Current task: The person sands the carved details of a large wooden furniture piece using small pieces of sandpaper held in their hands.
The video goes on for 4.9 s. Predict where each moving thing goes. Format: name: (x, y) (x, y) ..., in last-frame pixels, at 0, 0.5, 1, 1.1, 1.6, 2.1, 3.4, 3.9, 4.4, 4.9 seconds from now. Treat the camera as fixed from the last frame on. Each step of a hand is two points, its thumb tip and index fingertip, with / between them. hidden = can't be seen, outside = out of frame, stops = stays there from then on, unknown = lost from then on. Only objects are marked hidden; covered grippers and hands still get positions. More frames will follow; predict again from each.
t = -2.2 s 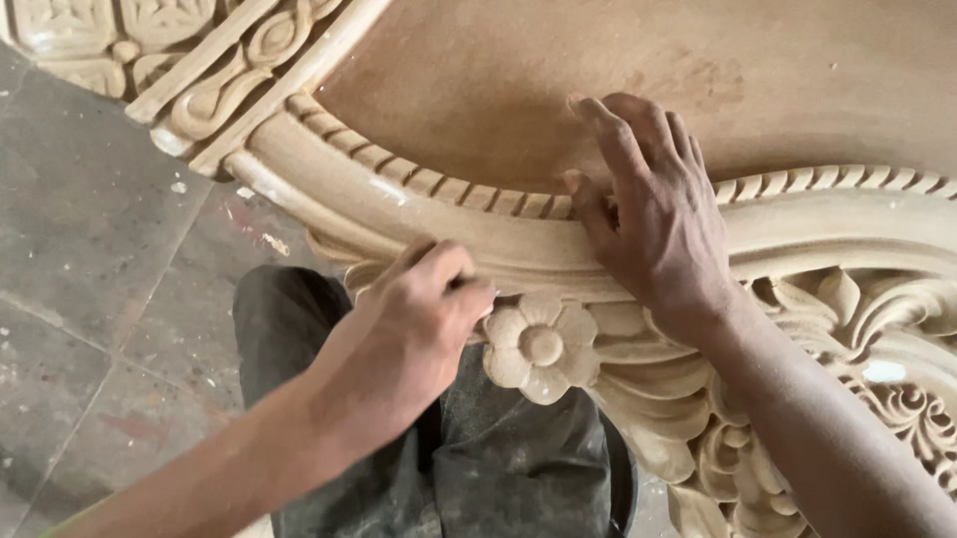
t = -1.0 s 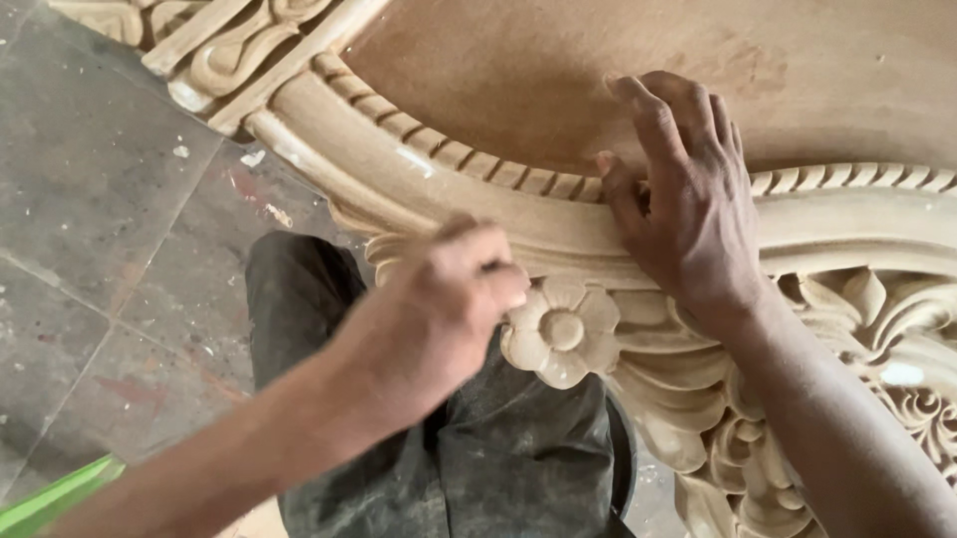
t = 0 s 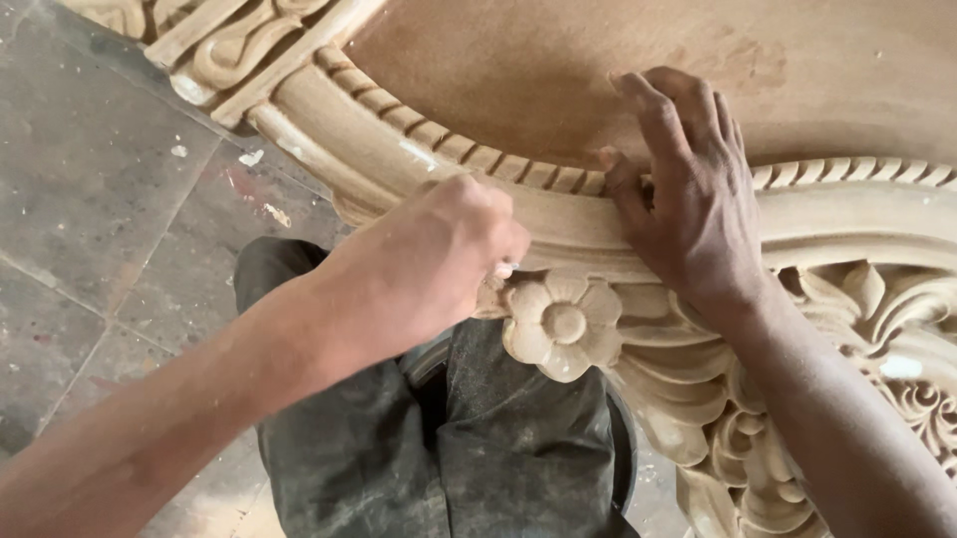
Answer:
small folded dark grey sandpaper: (504, 271) (510, 269) (516, 268) (527, 278) (501, 211) (530, 272) (553, 262) (510, 284) (500, 277) (593, 233)
left hand: (469, 240)/(495, 263) (494, 254)/(480, 272) (501, 241)/(505, 268) (511, 256)/(514, 270) (476, 193)/(480, 222) (519, 243)/(531, 266) (530, 260)/(533, 263) (516, 283)/(518, 281) (479, 275)/(494, 266) (467, 221)/(460, 179)
right hand: (612, 154)/(629, 74) (616, 152)/(634, 80) (623, 153)/(633, 73) (622, 153)/(629, 74) (621, 154)/(628, 84) (624, 153)/(634, 78) (623, 156)/(632, 81) (623, 155)/(630, 78) (562, 250)/(541, 187) (587, 259)/(582, 223)

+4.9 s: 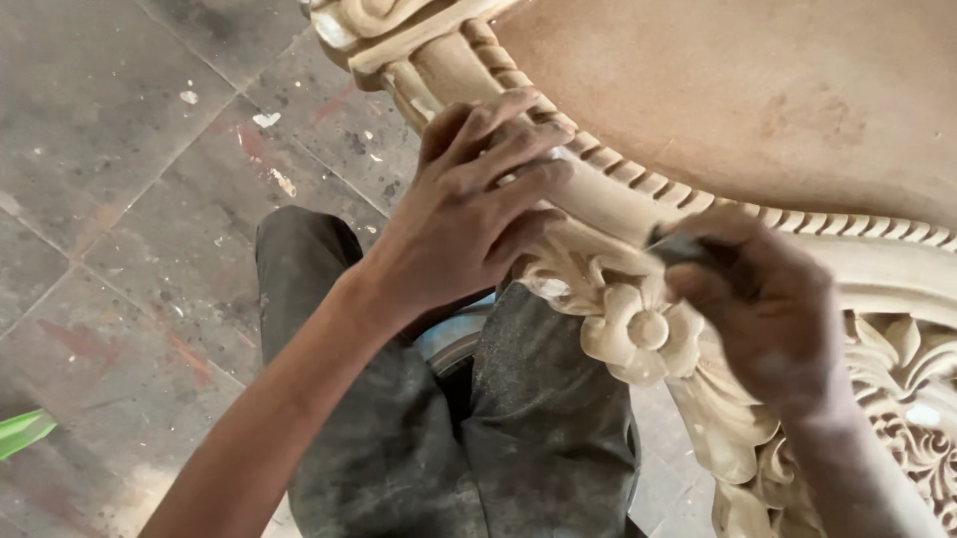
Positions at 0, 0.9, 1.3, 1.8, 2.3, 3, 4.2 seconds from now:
small folded dark grey sandpaper: (676, 248) (642, 303) (623, 311) (635, 293) (620, 306) (629, 296) (593, 296)
left hand: (565, 219)/(566, 178) (529, 184)/(544, 155) (522, 186)/(542, 160) (520, 178)/(535, 152) (504, 174)/(517, 158) (500, 177)/(521, 162) (498, 176)/(513, 181)
right hand: (671, 271)/(663, 238) (626, 298)/(634, 276) (632, 322)/(632, 302) (609, 318)/(593, 291) (621, 346)/(592, 308) (641, 337)/(604, 311) (588, 330)/(567, 305)

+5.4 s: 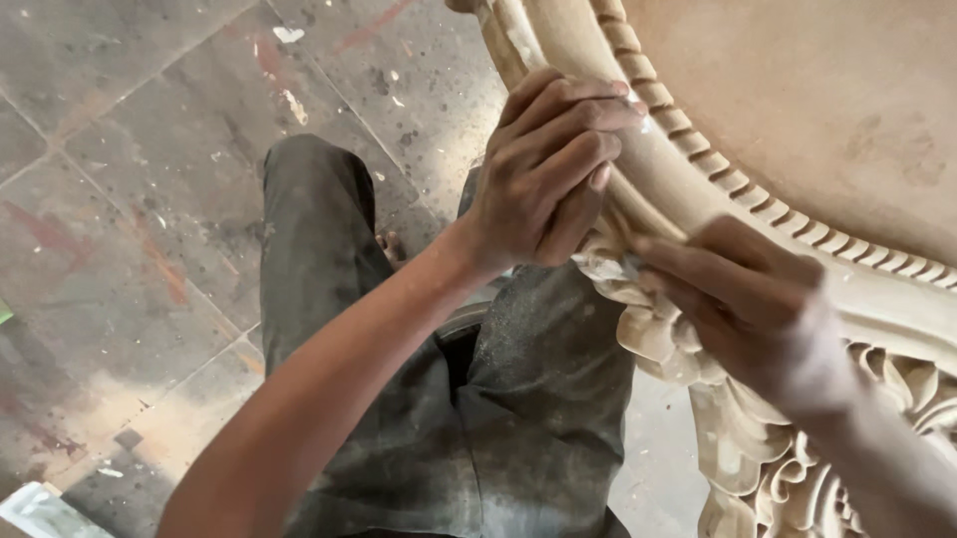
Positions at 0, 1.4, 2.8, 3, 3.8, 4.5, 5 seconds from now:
small folded dark grey sandpaper: (632, 265) (662, 281) (642, 278) (617, 249) (672, 270) (673, 286) (647, 288)
left hand: (603, 162)/(611, 160) (599, 161)/(600, 173) (590, 156)/(592, 174) (593, 161)/(595, 176) (592, 164)/(587, 179) stops
right hand: (650, 272)/(641, 256) (621, 285)/(606, 259) (658, 303)/(651, 269) (639, 266)/(625, 245) (661, 299)/(630, 272) (658, 297)/(616, 274) (677, 308)/(612, 291)

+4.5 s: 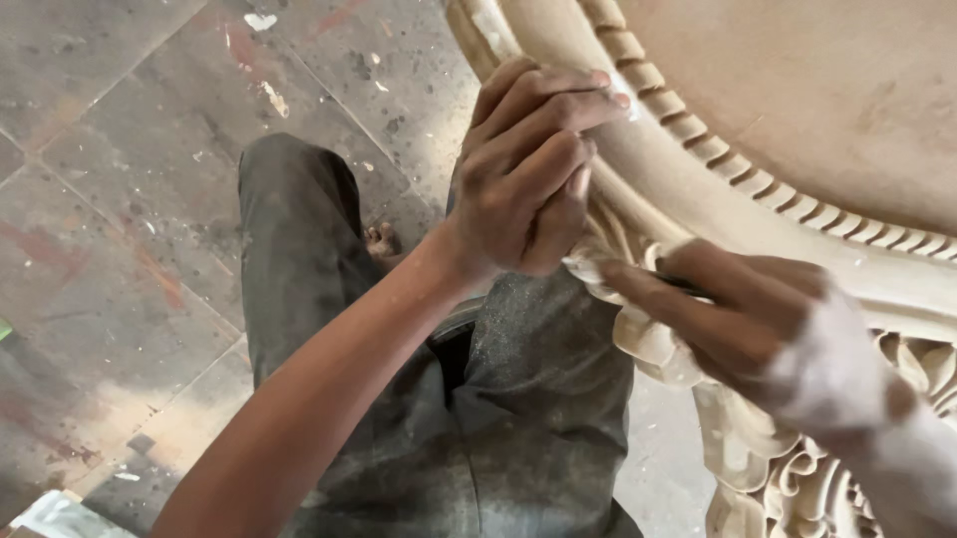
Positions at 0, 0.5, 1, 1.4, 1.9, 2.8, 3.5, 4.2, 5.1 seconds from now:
small folded dark grey sandpaper: (670, 281) (643, 286) (614, 259) (632, 271) (629, 241) (660, 209) (589, 242) (643, 200) (578, 229)
left hand: (576, 161)/(574, 174) (579, 159)/(571, 175) (579, 149)/(577, 167) (586, 151)/(580, 170) (576, 166)/(576, 177) (574, 158)/(586, 163) (560, 152)/(573, 147) (569, 149)/(581, 148) (579, 152)/(579, 153)
right hand: (655, 292)/(610, 272) (675, 304)/(606, 291) (643, 279)/(611, 267) (630, 277)/(625, 257) (653, 257)/(656, 237) (630, 229)/(604, 246) (598, 238)/(585, 264) (664, 210)/(666, 201) (603, 249)/(599, 234)

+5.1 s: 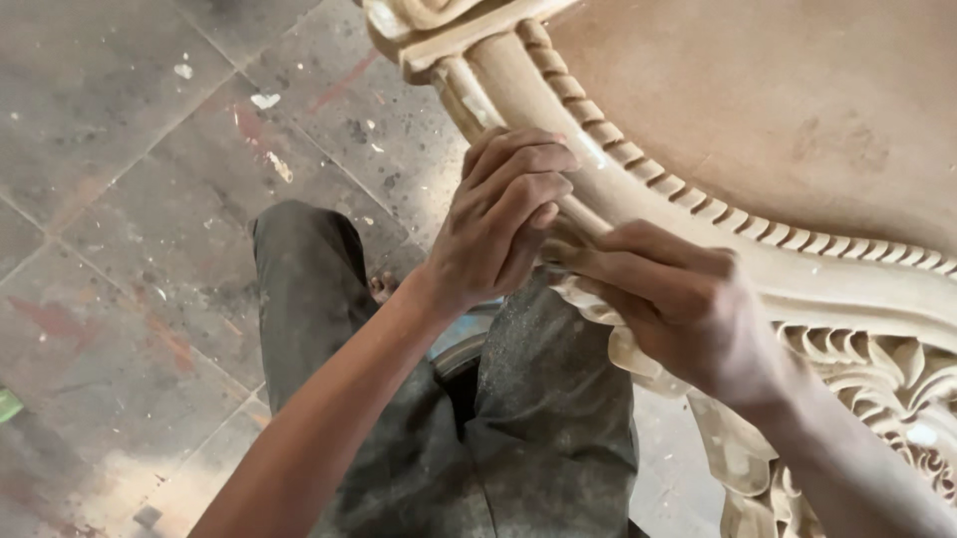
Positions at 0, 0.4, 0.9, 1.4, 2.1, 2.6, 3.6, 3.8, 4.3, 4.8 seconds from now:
small folded dark grey sandpaper: (559, 266) (604, 278) (566, 261) (555, 265) (642, 293) (626, 309) (614, 284) (592, 255) (616, 275) (617, 265)
left hand: (551, 201)/(553, 200) (545, 201)/(554, 200) (546, 202)/(555, 190) (536, 202)/(552, 197) (532, 218)/(542, 223) (528, 218)/(542, 220) (521, 221)/(536, 226) (519, 217)/(534, 222) (520, 211)/(538, 218) (515, 201)/(526, 214)
right hand: (583, 283)/(579, 270) (610, 290)/(608, 266) (598, 257)/(583, 265) (599, 270)/(566, 265) (677, 313)/(668, 294) (631, 329)/(631, 291) (623, 302)/(613, 273) (614, 286)/(593, 257) (624, 301)/(615, 272) (651, 290)/(638, 271)

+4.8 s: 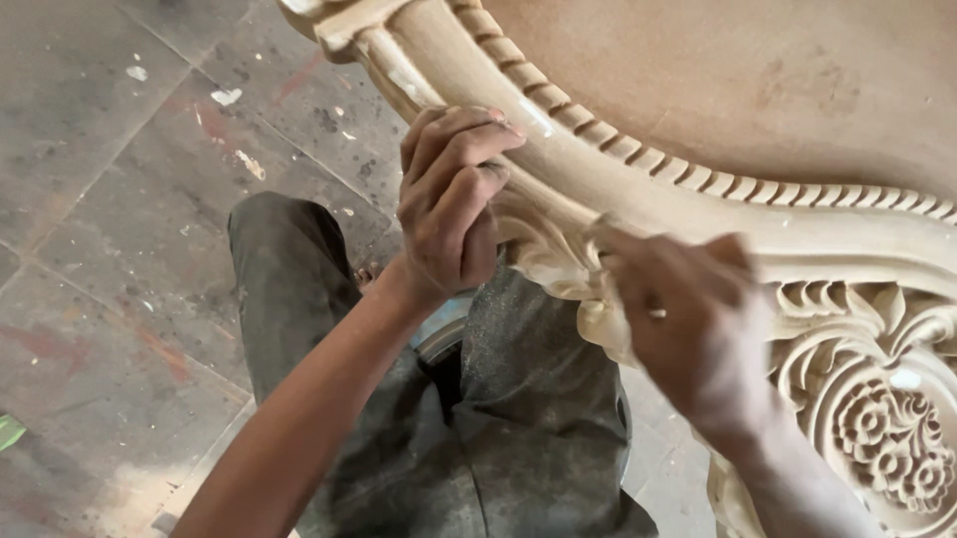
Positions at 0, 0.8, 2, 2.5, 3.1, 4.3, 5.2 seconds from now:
small folded dark grey sandpaper: (601, 233) (606, 265) (547, 209) (519, 217) (492, 213) (554, 189) (512, 221)
left hand: (490, 175)/(503, 187) (524, 188)/(507, 188) (477, 167)/(469, 122) (456, 64)/(454, 33) (422, 61)/outside (422, 50)/outside (409, 41)/outside
right hand: (637, 256)/(623, 237) (598, 278)/(591, 253) (565, 237)/(559, 221) (550, 214)/(528, 213) (536, 216)/(518, 206) (602, 201)/(592, 182) (527, 230)/(519, 210)

